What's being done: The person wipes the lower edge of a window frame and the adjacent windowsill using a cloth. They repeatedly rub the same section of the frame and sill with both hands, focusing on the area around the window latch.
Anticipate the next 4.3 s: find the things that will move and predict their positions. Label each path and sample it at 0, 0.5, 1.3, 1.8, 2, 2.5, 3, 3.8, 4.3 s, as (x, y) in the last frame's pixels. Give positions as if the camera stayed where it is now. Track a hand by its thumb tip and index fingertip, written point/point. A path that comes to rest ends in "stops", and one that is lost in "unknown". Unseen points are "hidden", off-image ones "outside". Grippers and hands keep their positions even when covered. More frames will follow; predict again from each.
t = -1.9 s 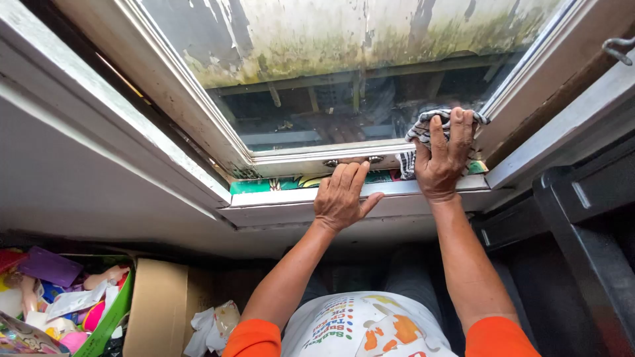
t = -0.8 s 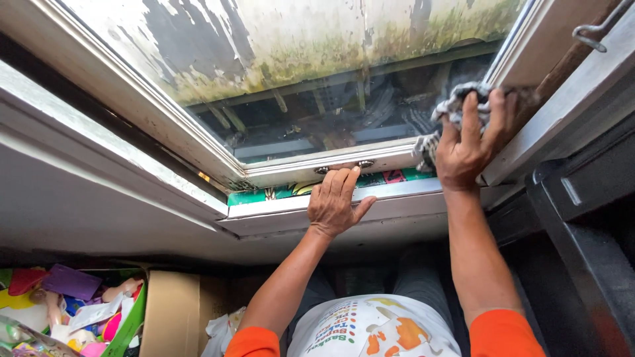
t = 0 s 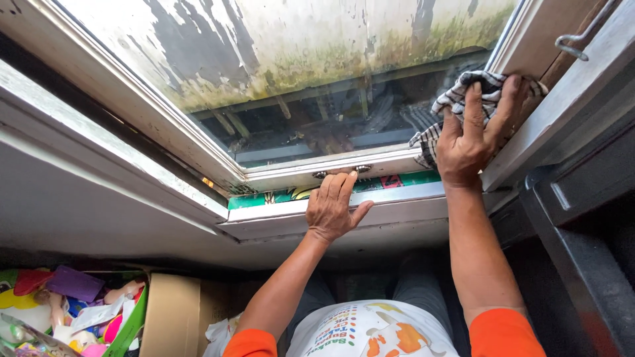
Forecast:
black and white checked cloth: (472, 107) (452, 136) (451, 135) (446, 125) (446, 137) (455, 113) (447, 132) (445, 134) (451, 114)
right hand: (447, 109)/(474, 84) (437, 135)/(454, 121) (428, 139)/(453, 118) (431, 126)/(459, 103) (426, 139)/(452, 118) (437, 118)/(469, 89) (425, 137)/(452, 114) (424, 139)/(451, 117) (437, 119)/(468, 92)

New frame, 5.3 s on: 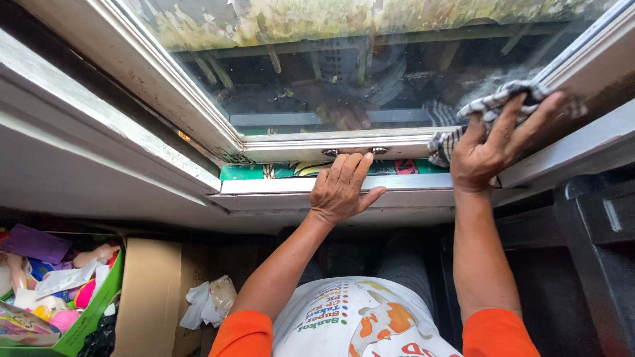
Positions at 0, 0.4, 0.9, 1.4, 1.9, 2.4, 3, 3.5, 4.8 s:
black and white checked cloth: (490, 114) (487, 122) (487, 118) (498, 110) (482, 123) (504, 108) (494, 116) (482, 124) (512, 98)
right hand: (477, 115)/(520, 95) (467, 127)/(506, 107) (471, 120)/(513, 103) (481, 110)/(525, 89) (462, 128)/(498, 109) (485, 110)/(528, 87) (478, 118)/(516, 97) (461, 126)/(500, 103) (498, 97)/(544, 74)

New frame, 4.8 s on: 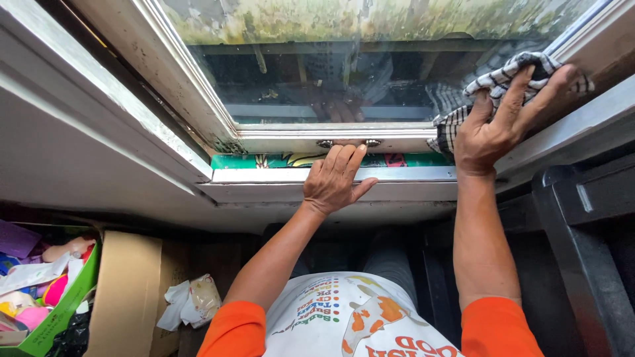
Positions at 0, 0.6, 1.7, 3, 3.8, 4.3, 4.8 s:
black and white checked cloth: (499, 91) (474, 112) (494, 94) (467, 120) (464, 119) (477, 108) (470, 114)
right hand: (486, 90)/(528, 69) (458, 113)/(495, 94) (474, 94)/(521, 72) (454, 119)/(490, 102) (450, 117)/(484, 103) (467, 105)/(505, 87) (454, 118)/(491, 98)

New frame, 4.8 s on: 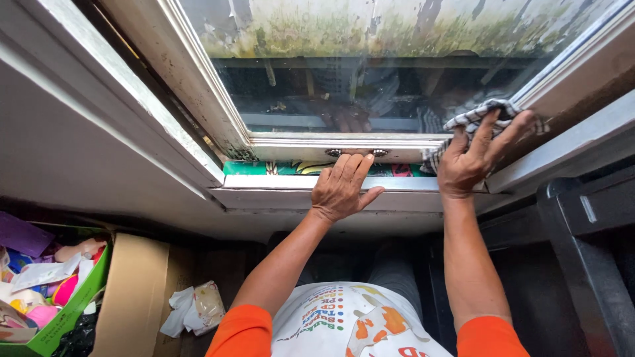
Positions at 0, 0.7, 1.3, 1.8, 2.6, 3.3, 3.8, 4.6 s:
black and white checked cloth: (476, 125) (482, 111) (433, 134) (446, 128) (449, 129) (433, 135) (467, 96) (457, 103)
right hand: (460, 128)/(496, 110) (466, 114)/(508, 91) (404, 132)/(431, 111) (423, 128)/(460, 108) (424, 131)/(461, 108) (402, 137)/(431, 113) (448, 98)/(494, 74) (425, 102)/(467, 77)

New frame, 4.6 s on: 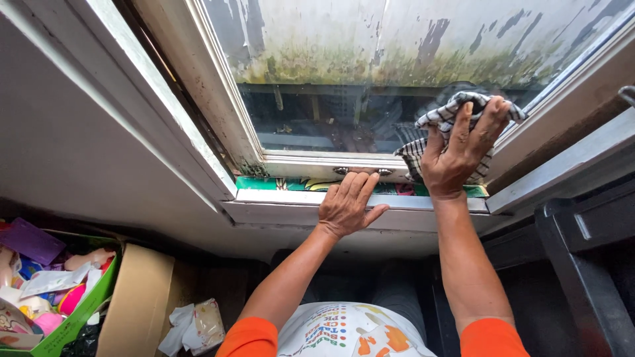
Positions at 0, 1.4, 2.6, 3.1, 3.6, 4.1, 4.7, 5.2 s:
black and white checked cloth: (458, 125) (430, 154) (438, 152) (412, 188) (399, 200) (376, 206) (334, 201) (347, 202)
left hand: (387, 204)/(378, 173) (385, 205)/(376, 174) (387, 207)/(378, 176) (387, 219)/(372, 176) (362, 208)/(358, 184) (337, 205)/(338, 192) (313, 201)/(313, 181) (344, 215)/(335, 191)
right hand: (430, 124)/(467, 101) (402, 154)/(427, 135) (415, 152)/(434, 132) (395, 190)/(400, 170) (368, 205)/(375, 182) (358, 219)/(360, 196) (317, 220)/(319, 195) (347, 221)/(349, 196)

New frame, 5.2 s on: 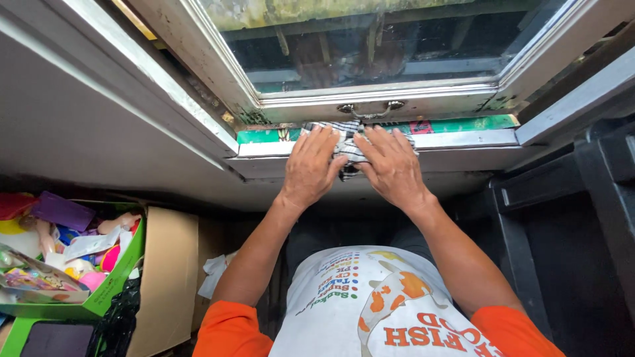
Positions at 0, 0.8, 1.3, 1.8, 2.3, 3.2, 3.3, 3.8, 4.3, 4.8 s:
black and white checked cloth: (352, 144) (380, 143) (344, 145) (326, 144) (350, 144) (395, 141) (393, 142) (355, 143) (320, 146) (308, 147)
left hand: (350, 158)/(338, 133) (364, 151)/(358, 130) (326, 151)/(319, 130) (305, 150)/(297, 130) (330, 151)/(317, 134) (379, 149)/(362, 123) (377, 150)/(360, 123) (337, 150)/(322, 125) (302, 151)/(289, 129) (290, 151)/(276, 131)
right hand: (354, 164)/(355, 137) (390, 158)/(386, 135) (345, 162)/(348, 137) (325, 159)/(327, 135) (354, 158)/(352, 136) (402, 155)/(402, 130) (400, 155)/(400, 131) (361, 158)/(361, 134) (326, 160)/(326, 136) (316, 163)/(314, 139)

